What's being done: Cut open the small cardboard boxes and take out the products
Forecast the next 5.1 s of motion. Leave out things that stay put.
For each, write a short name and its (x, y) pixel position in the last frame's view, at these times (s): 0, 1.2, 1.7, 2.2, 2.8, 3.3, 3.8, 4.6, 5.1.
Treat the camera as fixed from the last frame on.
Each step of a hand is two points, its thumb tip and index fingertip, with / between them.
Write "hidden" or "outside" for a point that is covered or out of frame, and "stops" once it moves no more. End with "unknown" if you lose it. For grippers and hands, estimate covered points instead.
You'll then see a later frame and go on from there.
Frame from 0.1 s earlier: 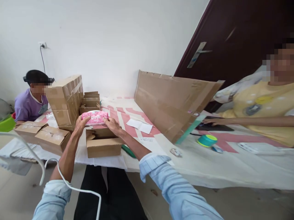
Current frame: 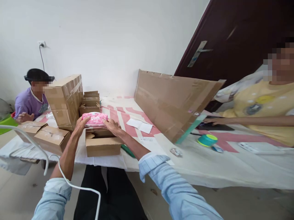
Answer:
small open cardboard box: (103, 142) (103, 142) (103, 142) (107, 141) (109, 146) (107, 143) (106, 123) (94, 119) (94, 115)
pink and white pouch: (95, 119) (96, 99) (89, 107) (92, 114) (94, 119) (95, 115) (95, 112) hidden hidden
green utility knife: (128, 150) (128, 150) (128, 150) (128, 150) (128, 150) (128, 150) (128, 150) (125, 143) (127, 147)
left hand: (91, 117)/(90, 117) (90, 105)/(83, 92) (87, 110)/(80, 102) unknown

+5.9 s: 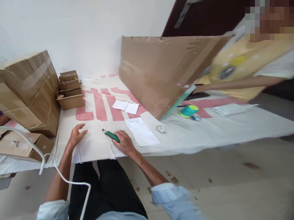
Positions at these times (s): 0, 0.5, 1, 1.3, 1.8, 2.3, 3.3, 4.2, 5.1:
green utility knife: (111, 136) (110, 141) (111, 141) (111, 140) (110, 139) (120, 144) stops
small taped cardboard box: (25, 147) (25, 147) (26, 153) (46, 151) (56, 146) (92, 147) (85, 148) (86, 147) (84, 142)
small white sticker: hidden hidden hidden hidden hidden hidden (78, 151) (77, 151) (148, 120)
left hand: (85, 131)/(85, 126) (70, 153)/(70, 147) (39, 156)/(28, 147) (62, 157)/(52, 144) (39, 156)/(39, 140) (76, 166)/(71, 139) (87, 166)/(72, 140) (90, 163)/(76, 138) (75, 159)/(62, 139)
right hand: (113, 139)/(111, 136) (112, 142)/(112, 140) (112, 142)/(113, 140) (113, 142)/(113, 140) (113, 141)/(112, 139) (116, 143)/(115, 141) (88, 142)/(84, 140) (77, 150)/(82, 154) (147, 120)/(147, 122)

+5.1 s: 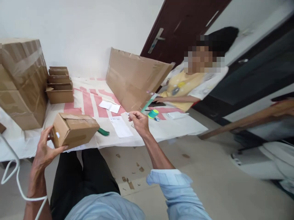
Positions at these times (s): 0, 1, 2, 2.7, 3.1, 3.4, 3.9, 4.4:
small white sticker: (129, 115) (115, 120) (115, 121) hidden hidden hidden hidden hidden
right hand: (128, 114)/(128, 116) (117, 121)/(116, 123) (116, 122)/(116, 124) (117, 119)/(116, 120) (87, 122)/(85, 124) (72, 136)/(75, 139) (72, 138)/(74, 140) (73, 140)/(73, 143)

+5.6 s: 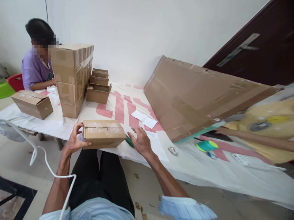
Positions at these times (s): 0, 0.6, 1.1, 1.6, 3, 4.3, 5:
green utility knife: (130, 142) (133, 138) (121, 126) (110, 124) (136, 125) (136, 126) (132, 136)
left hand: (91, 143)/(83, 126) (92, 144)/(88, 127) (93, 145)/(90, 126) (93, 145)/(90, 126) (91, 145)/(90, 127) (92, 144)/(91, 124) (90, 142)/(89, 120)
right hand: (129, 133)/(129, 130) (135, 140)/(134, 141) (127, 126)/(126, 128) (114, 123)/(116, 127) (138, 125)/(139, 127) (138, 125)/(138, 129) (132, 134)/(128, 132)

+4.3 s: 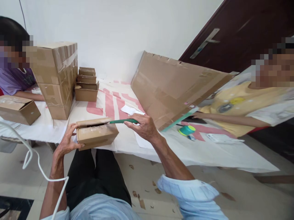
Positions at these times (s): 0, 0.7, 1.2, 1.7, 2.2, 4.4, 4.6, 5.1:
green utility knife: (123, 122) (123, 134) stops
small taped cardboard box: (96, 133) (96, 133) (95, 133) (95, 134) (95, 134) (92, 128) stops
left hand: (84, 145)/(81, 125) (82, 143)/(79, 122) (82, 142)/(79, 121) (82, 143)/(80, 121) (83, 142)/(80, 121) (82, 135)/(78, 114) (82, 135)/(79, 115) (84, 135)/(79, 117)
right hand: (125, 121)/(126, 124) (122, 130)/(118, 128) (107, 126)/(100, 125) (106, 127)/(102, 129) (106, 126)/(105, 130) (172, 133)/(173, 135) (166, 131)/(167, 132) (164, 132)/(164, 130)

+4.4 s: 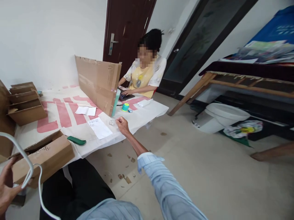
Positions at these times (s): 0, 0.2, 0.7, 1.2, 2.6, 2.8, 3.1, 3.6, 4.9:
small taped cardboard box: (44, 159) (44, 158) (44, 158) (44, 158) (47, 160) (51, 160) stops
left hand: (30, 176)/(17, 153) (30, 177)/(18, 155) (32, 176)/(19, 156) (28, 176)/(18, 157) (34, 177)/(20, 158) (35, 180)/(23, 159) (37, 183)/(23, 159) (40, 184)/(28, 159) (40, 184)/(31, 163)
right hand: (116, 121)/(117, 122) (114, 121)/(115, 121) (114, 121)/(114, 120) (114, 121)/(113, 119) (112, 124)/(114, 125) (112, 128)/(114, 124) (113, 126)/(114, 121) (64, 137)/(62, 140) (54, 145)/(56, 147)

